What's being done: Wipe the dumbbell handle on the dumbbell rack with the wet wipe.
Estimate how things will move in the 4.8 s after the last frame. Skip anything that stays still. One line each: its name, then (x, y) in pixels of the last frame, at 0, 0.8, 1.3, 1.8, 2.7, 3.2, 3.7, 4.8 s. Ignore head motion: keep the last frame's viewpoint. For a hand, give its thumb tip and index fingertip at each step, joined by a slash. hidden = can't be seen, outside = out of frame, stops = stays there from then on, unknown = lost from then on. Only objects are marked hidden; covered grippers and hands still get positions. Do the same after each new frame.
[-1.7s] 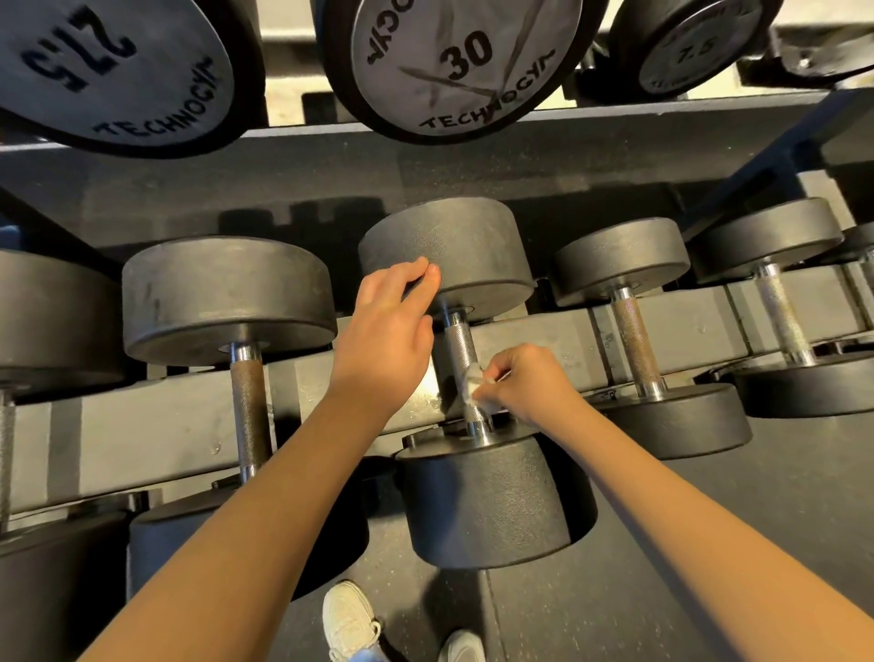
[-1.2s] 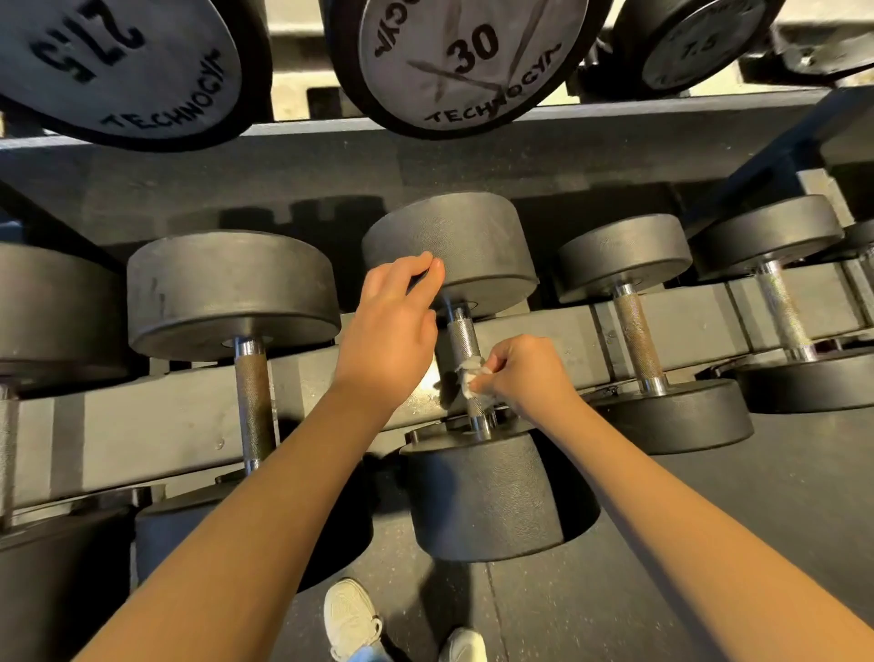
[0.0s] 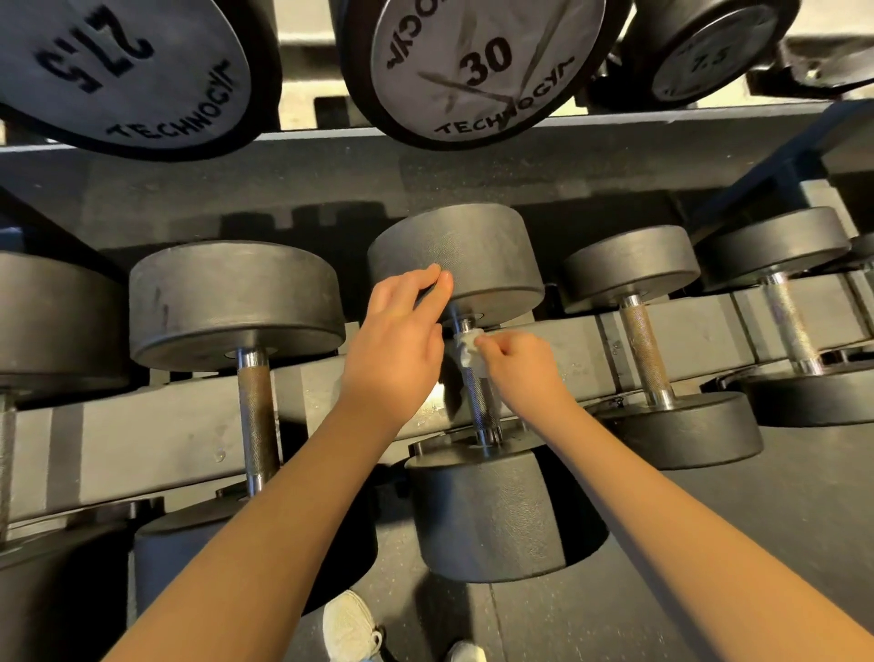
white wet wipe: (470, 345) (466, 335) (475, 364) (487, 393) (481, 358) (477, 370) (483, 380) (495, 407)
left hand: (429, 325)/(442, 273) (428, 324)/(442, 273) (430, 323)/(442, 270) (455, 344)/(463, 322) (468, 357)/(472, 332) (471, 370)/(466, 381) (489, 370)/(472, 386) (490, 405)/(474, 410)
right hand: (479, 334)/(481, 365) (471, 338)/(476, 337) (472, 362)/(483, 349) (496, 407)/(489, 388) (517, 400)/(512, 383) (530, 401)/(517, 378) (536, 400)/(522, 379) (537, 399)/(526, 393)

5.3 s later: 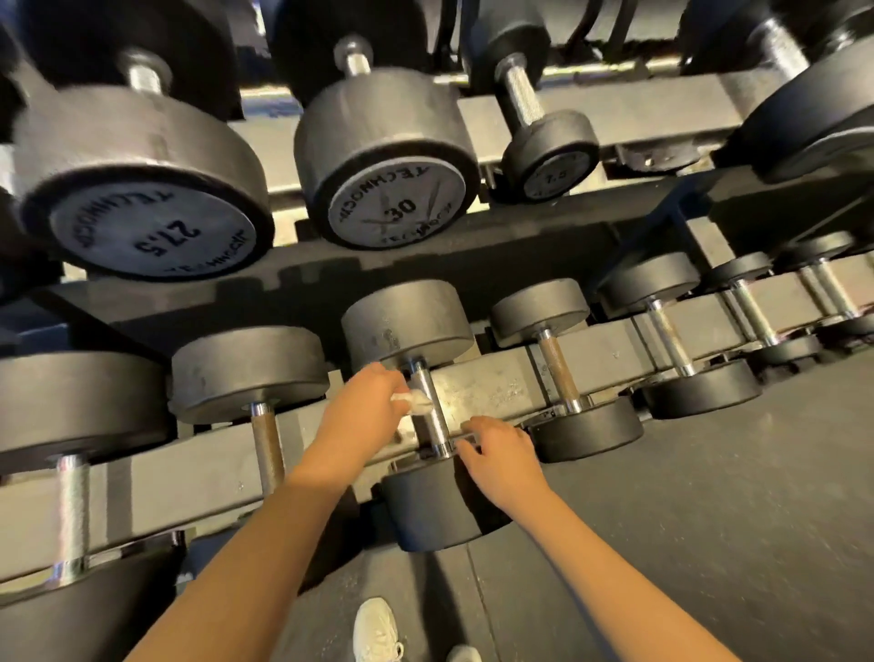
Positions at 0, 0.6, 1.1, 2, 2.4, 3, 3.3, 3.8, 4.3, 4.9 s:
white wet wipe: (415, 401) (295, 113) (334, 58) (360, 59) (361, 67) (367, 83) (370, 100) (357, 86) (358, 70) (352, 44)
left hand: (404, 396)/(405, 397) (265, 100)/(268, 111) (307, 53)/(310, 63) (342, 47)/(347, 61) (345, 64)/(347, 78) (372, 88)/(354, 99) (365, 107)/(357, 106) (356, 92)/(347, 94) (361, 65)/(348, 84) (349, 33)/(345, 61)
right hand: (460, 435)/(458, 434) (417, 109)/(426, 89) (358, 49)/(385, 92) (357, 65)/(379, 91) (359, 63)/(379, 90) (360, 62)/(380, 90) (367, 59)/(382, 81) (369, 55)/(384, 78) (375, 52)/(391, 74) (376, 48)/(393, 78)

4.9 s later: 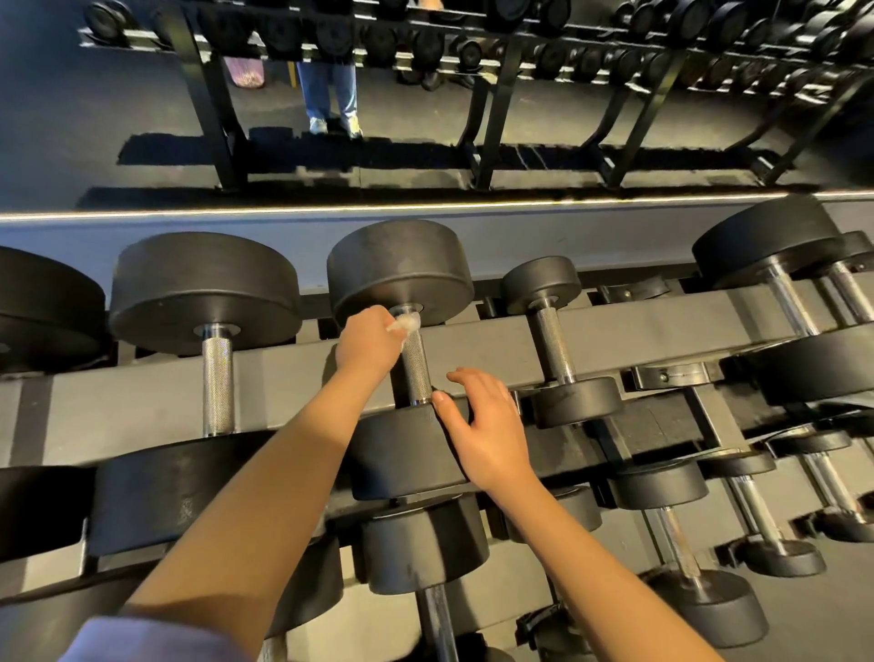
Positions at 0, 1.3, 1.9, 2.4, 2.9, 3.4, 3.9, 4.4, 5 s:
white wet wipe: (408, 324) (417, 323) (413, 322) (413, 324) (413, 336) (416, 347) (419, 360) (418, 350) (430, 379)
left hand: (406, 315)/(400, 337) (380, 282)/(380, 244) stops
right hand: (437, 390)/(444, 371) (431, 318)/(422, 329) (424, 326)/(424, 348) (417, 317)/(417, 323) (418, 338)/(424, 346) (417, 355)/(429, 358) (419, 371)/(425, 369) (419, 358)/(428, 358) (426, 384)/(431, 380)

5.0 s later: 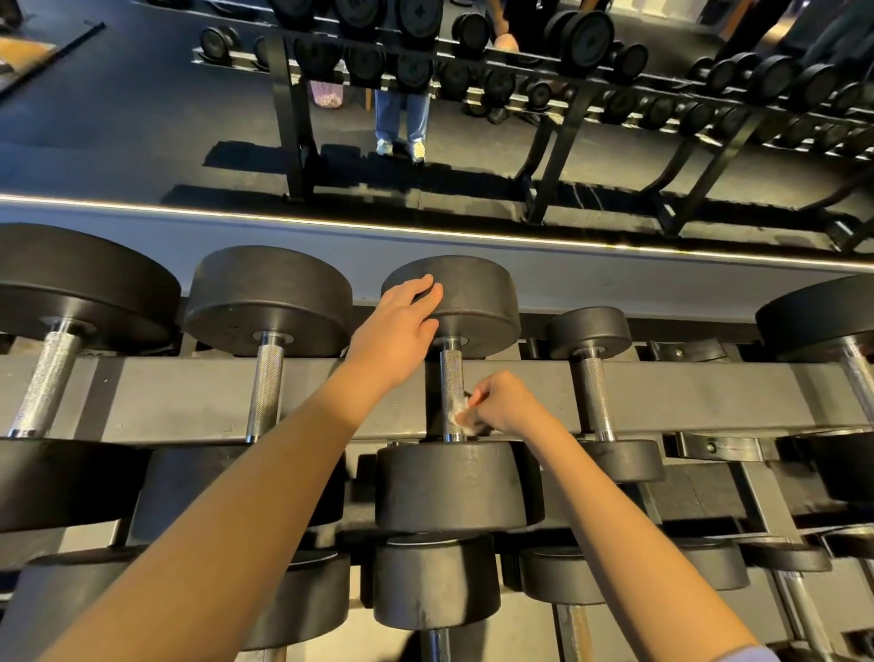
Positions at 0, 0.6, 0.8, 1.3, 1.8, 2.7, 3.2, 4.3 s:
white wet wipe: (466, 414) (462, 381) (458, 353) (458, 368) (459, 356) (462, 364) (463, 406) (519, 390)
left hand: (433, 313)/(437, 274) (432, 313)/(437, 274) (432, 314)/(439, 273) (430, 315)/(437, 274) (432, 315)/(439, 273) (430, 315)/(436, 273) (433, 317)/(436, 274) (476, 375)/(464, 334)
right hand: (461, 418)/(466, 416) (466, 389)/(471, 386) (455, 356)/(462, 355) (461, 377)/(460, 379) (466, 349)/(469, 352) (457, 366)/(462, 378) (454, 413)/(467, 410) (518, 391)/(519, 401)

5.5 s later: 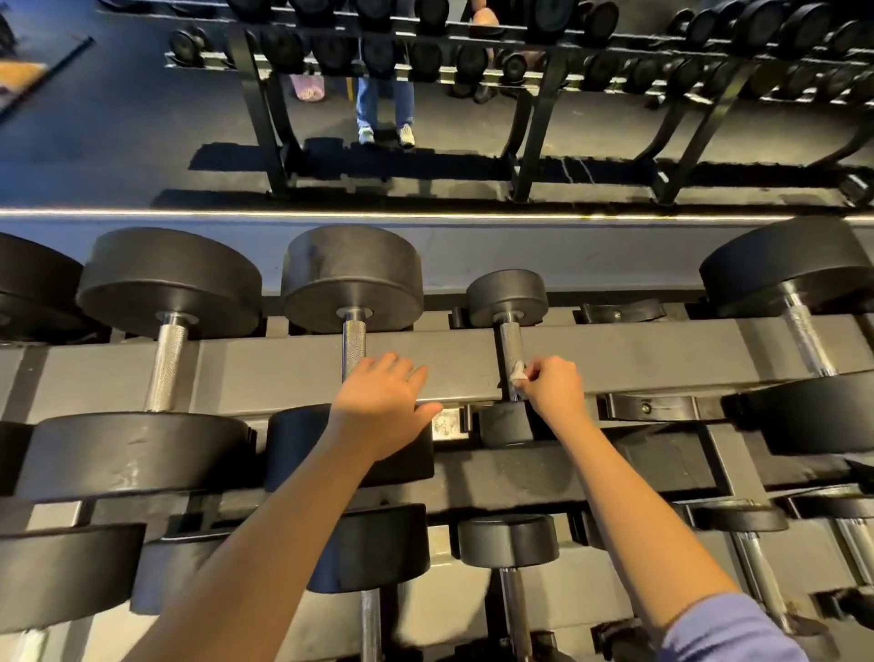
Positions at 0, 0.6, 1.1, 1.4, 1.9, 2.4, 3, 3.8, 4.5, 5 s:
white wet wipe: (518, 375) (520, 359) (520, 336) (518, 347) (517, 338) (517, 329) (508, 327) (504, 355) (524, 362) (516, 374)
left hand: (442, 397)/(430, 360) (426, 389)/(447, 365) (446, 398)/(418, 384) (449, 397)/(423, 379) (448, 397)/(419, 380) (448, 395)/(420, 379) (448, 392)/(419, 382) (445, 389)/(432, 353) (442, 391)/(438, 356) (522, 379)/(522, 359)
right hand: (521, 379)/(526, 381) (521, 360)/(522, 368) (521, 336)/(520, 340) (523, 348)/(521, 356) (522, 338)/(519, 345) (519, 327)/(516, 332) (512, 329)/(512, 328) (512, 351)/(511, 347) (529, 363)/(530, 369) (526, 381)/(530, 379)

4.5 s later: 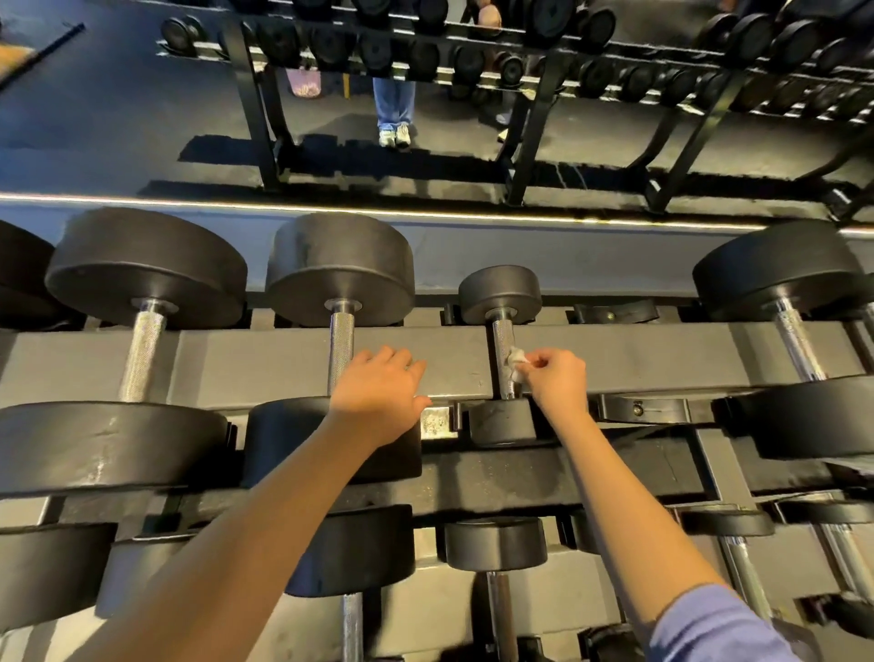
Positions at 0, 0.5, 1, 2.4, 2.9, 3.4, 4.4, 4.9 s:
white wet wipe: (516, 360) (508, 372) (490, 349) (501, 355) (501, 373) (502, 378) (513, 336) (524, 380)
left hand: (432, 387)/(429, 351) (514, 377)/(514, 357) (478, 347)/(477, 347) (502, 356)/(499, 362) (500, 371)/(494, 376) (498, 378)/(494, 378) (498, 314)/(494, 277) (500, 348)/(493, 322)
right hand: (521, 361)/(522, 367) (518, 379)/(522, 378) (532, 377)/(527, 370) (534, 380)/(527, 373) (535, 381)/(528, 373) (532, 381)/(522, 376) (516, 329)/(513, 331) (534, 373)/(532, 371)

